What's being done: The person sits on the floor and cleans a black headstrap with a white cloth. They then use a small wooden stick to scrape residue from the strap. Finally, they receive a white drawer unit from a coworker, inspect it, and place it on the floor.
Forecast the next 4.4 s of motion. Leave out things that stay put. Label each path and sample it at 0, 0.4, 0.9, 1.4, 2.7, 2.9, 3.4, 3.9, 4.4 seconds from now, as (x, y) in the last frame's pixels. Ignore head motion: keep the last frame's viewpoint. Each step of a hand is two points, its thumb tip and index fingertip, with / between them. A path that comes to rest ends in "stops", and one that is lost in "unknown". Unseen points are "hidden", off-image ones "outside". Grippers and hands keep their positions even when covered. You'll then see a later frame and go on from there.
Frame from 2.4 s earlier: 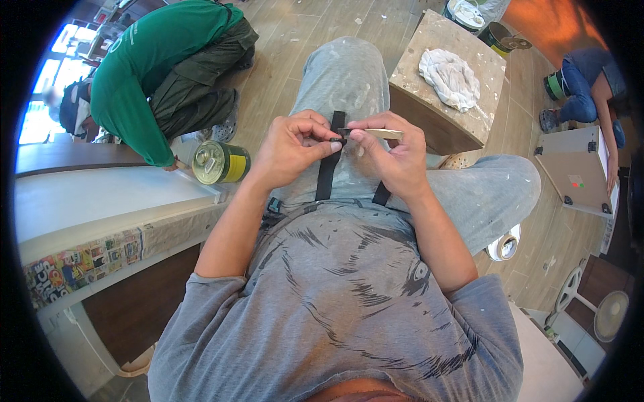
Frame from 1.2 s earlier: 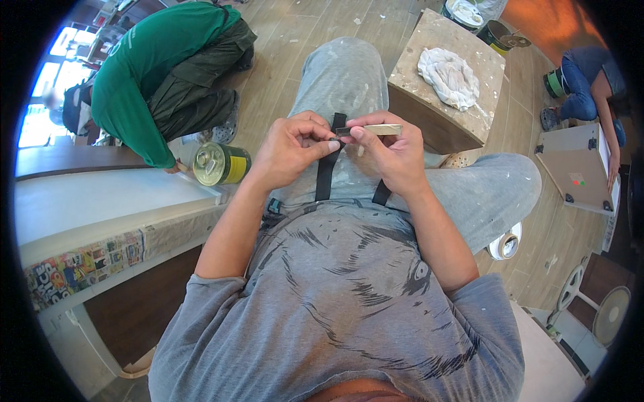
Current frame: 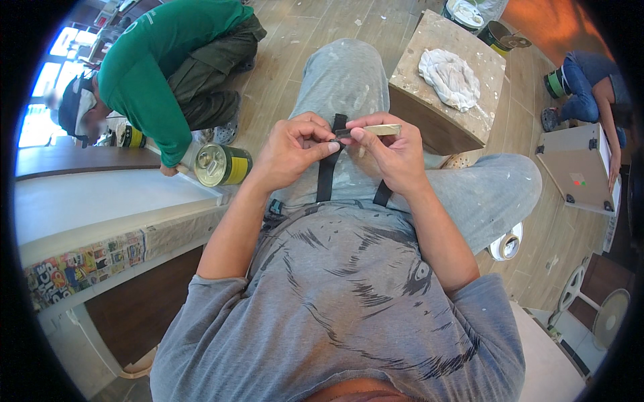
small scraper with pale handle: (371, 131) (372, 131) (372, 131) (372, 129) (374, 131) (373, 130) (372, 132) (371, 130) (402, 118)
right hand: (355, 131)/(349, 127) (355, 132)/(349, 127) (355, 132)/(349, 127) (354, 131)/(349, 126) (357, 132)/(350, 127) (355, 131)/(350, 126) (355, 132)/(351, 128) (355, 131)/(350, 126) (386, 115)/(384, 110)

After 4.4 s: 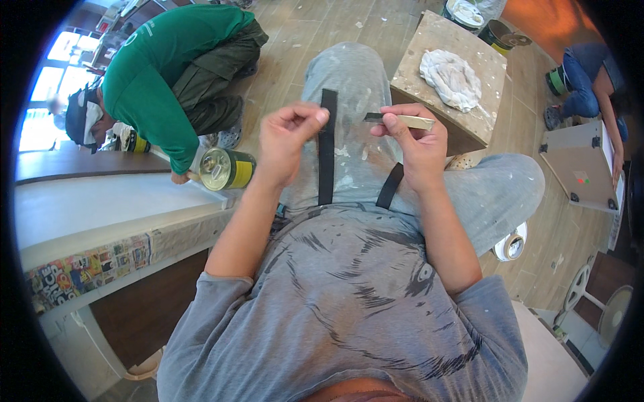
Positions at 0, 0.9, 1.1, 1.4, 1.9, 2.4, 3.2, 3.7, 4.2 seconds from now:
small scraper with pale handle: (402, 121) (375, 128) (369, 134) (367, 133) (368, 133) (366, 134) (500, 97) (569, 202) (514, 243)
left hand: (322, 118)/(323, 116) (362, 95)/(355, 87) (363, 95)/(353, 88) (360, 94)/(350, 87) (361, 94)/(351, 87) (358, 95)/(349, 87) (344, 22)/(334, 33) (390, 35)/(374, 38) (429, 29)/(421, 42)
right hand: (386, 117)/(384, 112) (364, 129)/(361, 120) (359, 136)/(356, 124) (357, 137)/(353, 123) (358, 138)/(352, 124) (358, 136)/(350, 124) (503, 94)/(484, 85) (575, 198)/(574, 188) (511, 240)/(518, 238)

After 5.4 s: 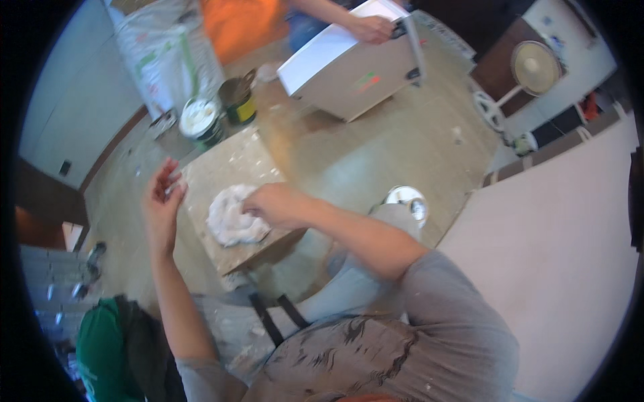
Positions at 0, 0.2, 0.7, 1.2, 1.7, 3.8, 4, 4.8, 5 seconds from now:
white cloth: (235, 215) (245, 214) (253, 212) (207, 186) (205, 195) (263, 197) (260, 204) (243, 202) (247, 201)
left hand: (192, 190)/(182, 166) (228, 209)/(217, 185) (243, 209)/(237, 195) (212, 195)/(219, 171) (193, 192)/(204, 180) (193, 190)/(209, 231) (187, 190)/(206, 227) (240, 197)/(250, 203) (264, 212)/(266, 202)
right hand: (254, 214)/(251, 212) (266, 184)/(271, 183) (256, 185)/(258, 178) (210, 221)/(209, 172) (221, 225)/(211, 179) (258, 169)/(255, 179) (250, 191)/(251, 187) (237, 212)/(235, 198) (242, 210)/(237, 195)

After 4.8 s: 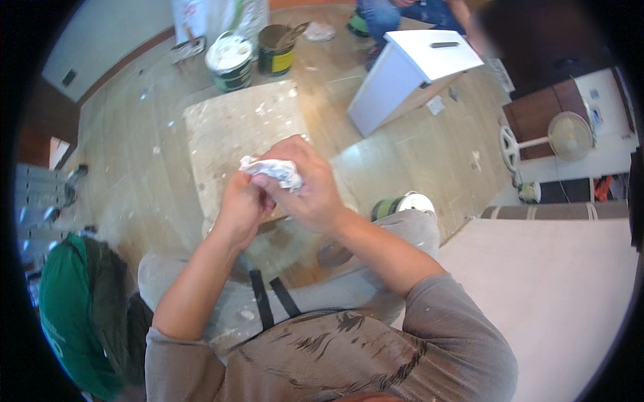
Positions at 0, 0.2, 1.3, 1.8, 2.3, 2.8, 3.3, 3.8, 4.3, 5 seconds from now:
white cloth: (274, 172) (278, 170) (496, 182) (435, 208) (423, 213) stops
white drawer: (413, 77) (413, 77) (413, 77) (413, 77) (413, 77) (413, 77) (444, 81) (450, 103) (437, 107) (439, 101)
left hand: (263, 161)/(273, 170) (287, 184)/(290, 173) (108, 161)/(106, 169) (118, 203)/(112, 202) (124, 206)/(120, 210) (141, 203)/(140, 205) (143, 201)/(142, 206) (245, 136)/(252, 129) (398, 54)/(403, 82) (412, 53)/(407, 80)
right hand: (262, 182)/(264, 164) (267, 180)/(267, 161) (474, 156)/(477, 145) (446, 199)/(437, 193) (443, 170)/(439, 174) (425, 71)/(411, 87) (426, 74)/(420, 86) (427, 146)/(422, 164) (459, 152)/(438, 152) (466, 120)/(444, 110)

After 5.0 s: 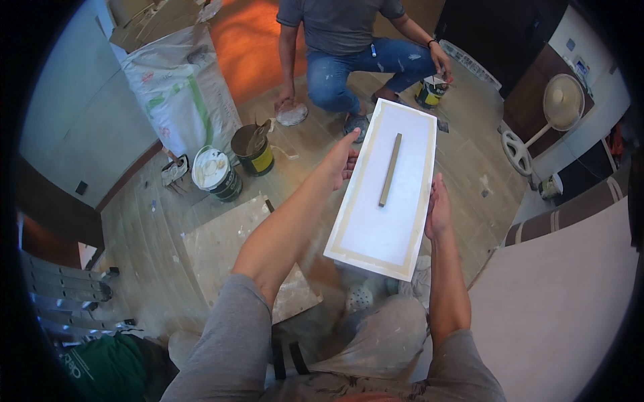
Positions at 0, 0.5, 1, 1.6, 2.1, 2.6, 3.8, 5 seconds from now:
white drawer: (384, 191) (400, 181) (310, 238) (186, 314) (187, 317) (240, 260) (202, 260) (182, 241)
left hand: (360, 128)/(368, 157) (314, 47)/(344, 83) unknown
right hand: (441, 175)/(417, 171) (520, 118)/(457, 107) outside (210, 48)/(140, 153) (374, 209)/(301, 185) (307, 379)/(325, 345) (318, 333)/(332, 315) (310, 231)/(310, 188)

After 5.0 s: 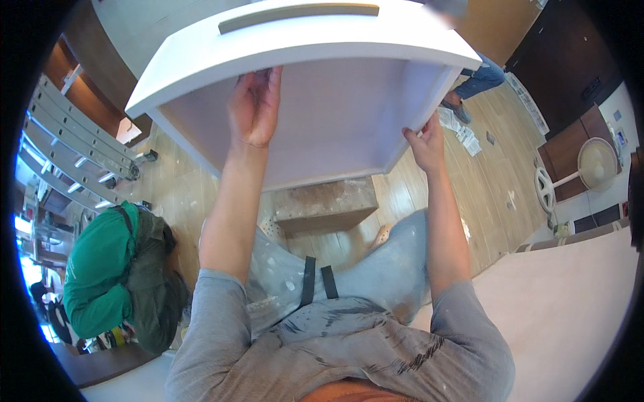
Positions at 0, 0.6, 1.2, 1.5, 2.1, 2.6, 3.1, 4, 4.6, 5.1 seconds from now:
white drawer: (312, 95) (301, 110) stops
left hand: (240, 72)/(254, 53) (254, 102)/(258, 104) (318, 238)/(343, 235) (310, 238)/(309, 233) (330, 194)/(330, 210) (351, 245)/(335, 241) (350, 250)/(336, 245) (349, 250)/(337, 245) (347, 237)/(340, 238) (319, 193)/(309, 204)
right hand: (406, 129)/(418, 100) (452, 149)/(453, 149) (328, 231)/(323, 213) (326, 236)/(309, 226) (386, 186)/(381, 185) (382, 196)/(388, 173) (382, 196)/(384, 165) (388, 194)/(385, 166) (372, 201)/(370, 167) (343, 198)/(339, 178)

